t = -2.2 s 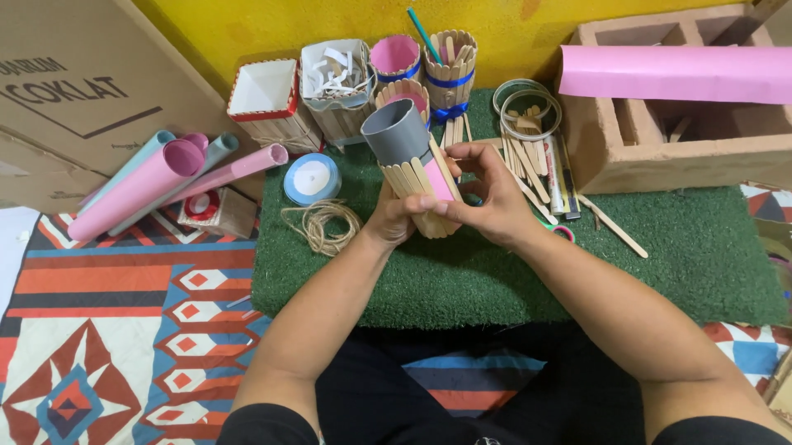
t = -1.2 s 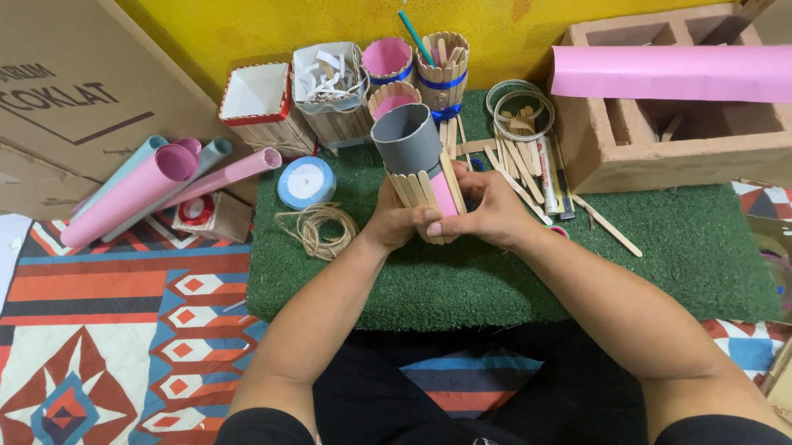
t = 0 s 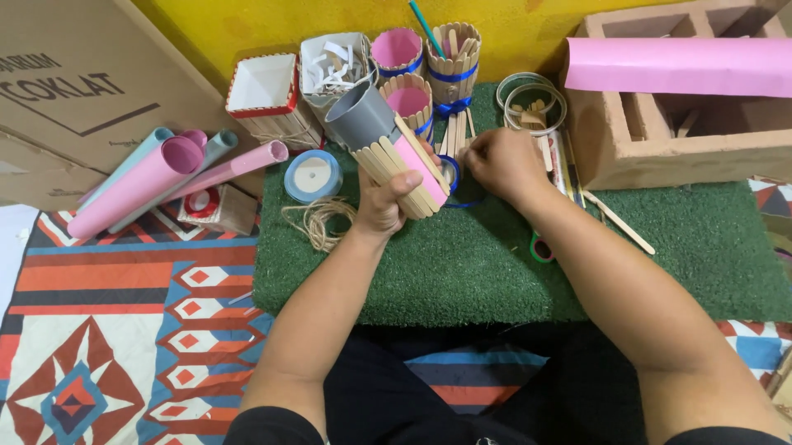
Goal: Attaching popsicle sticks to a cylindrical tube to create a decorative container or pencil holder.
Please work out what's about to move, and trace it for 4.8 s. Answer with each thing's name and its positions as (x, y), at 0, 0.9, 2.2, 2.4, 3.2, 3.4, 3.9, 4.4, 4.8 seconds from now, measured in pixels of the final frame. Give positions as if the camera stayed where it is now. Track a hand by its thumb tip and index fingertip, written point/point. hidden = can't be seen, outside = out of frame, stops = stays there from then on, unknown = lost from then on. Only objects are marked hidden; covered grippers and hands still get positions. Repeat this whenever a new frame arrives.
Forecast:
gray tube covered with popsicle sticks: (387, 151) (388, 153) (382, 156) (383, 157) (387, 161) (388, 160) (387, 161) (400, 168) (397, 169)
wooden popsicle stick: hidden (451, 137) (398, 171) (399, 171) (403, 176) (403, 176) (403, 177) (418, 192) (417, 194)
left hand: (420, 174)/(414, 136) (417, 183)/(414, 134) (412, 190)/(413, 134) (411, 191)/(414, 138) (412, 189)/(418, 139) (413, 189)/(419, 143) (413, 191)/(418, 142) (424, 214)/(431, 153) (432, 208)/(430, 159)
right hand: (469, 157)/(473, 155) (456, 170)/(462, 153) (427, 193)/(419, 193) (432, 187)/(422, 196) (415, 197)/(416, 191) (413, 202)/(417, 191) (408, 216)/(428, 166) (416, 233)/(420, 137) (422, 235)/(423, 178)

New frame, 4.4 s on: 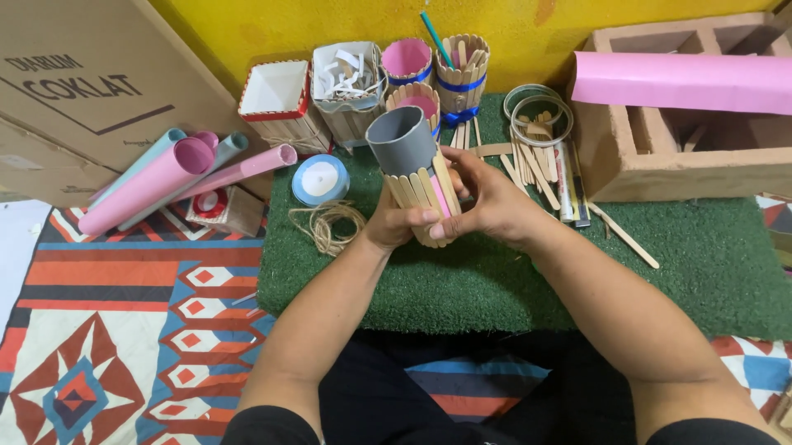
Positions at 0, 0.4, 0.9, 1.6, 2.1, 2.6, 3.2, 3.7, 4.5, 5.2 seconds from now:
gray tube covered with popsicle sticks: (413, 174) (411, 175) (416, 179) (395, 168) (389, 158) (395, 155) (396, 158) stops
wooden popsicle stick: (431, 198) (430, 200) (432, 203) (411, 187) (407, 173) stops
wooden popsicle stick: hidden hidden hidden hidden hidden (480, 153) (426, 165) (423, 167) stops
left hand: (436, 220)/(446, 161) (445, 215)/(445, 166) (452, 222)/(453, 153) (416, 199)/(427, 142) (411, 181)/(411, 133) (418, 182)/(417, 133) (424, 189)/(421, 141) (426, 192)/(423, 137) (419, 192)/(423, 137) (416, 197)/(423, 140)
right hand: (427, 238)/(434, 145) (433, 241)/(435, 185) (438, 244)/(436, 213) (465, 174)/(453, 165) (467, 160)/(479, 169) (491, 160)/(495, 156) (446, 191)/(445, 181) (443, 191)/(438, 183) (445, 188)/(434, 185) (435, 193)/(429, 186)

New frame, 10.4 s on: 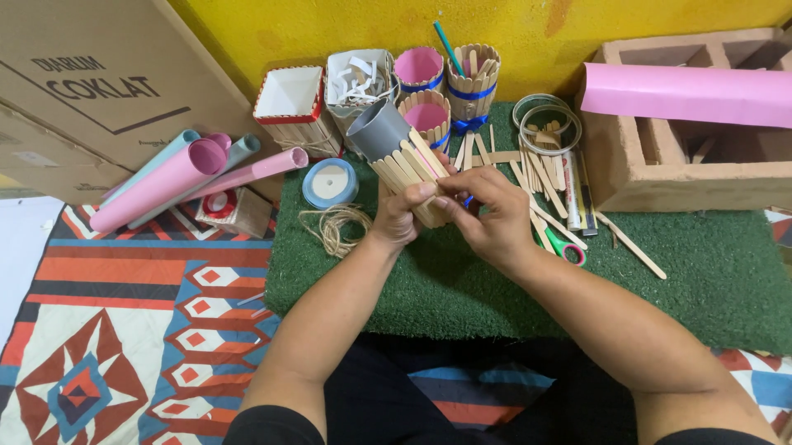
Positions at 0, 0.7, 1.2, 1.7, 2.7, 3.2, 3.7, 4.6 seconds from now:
wooden popsicle stick: (427, 169) (430, 170) (443, 174) (443, 174) (449, 173) (448, 178) (440, 182) (424, 216)
right hand: (439, 197)/(439, 182) (450, 186)/(454, 180) (446, 199)/(447, 183) (445, 199)/(448, 185) (444, 203)/(451, 187) (445, 207)/(450, 190) (442, 204)/(444, 188) (451, 199)/(442, 201)

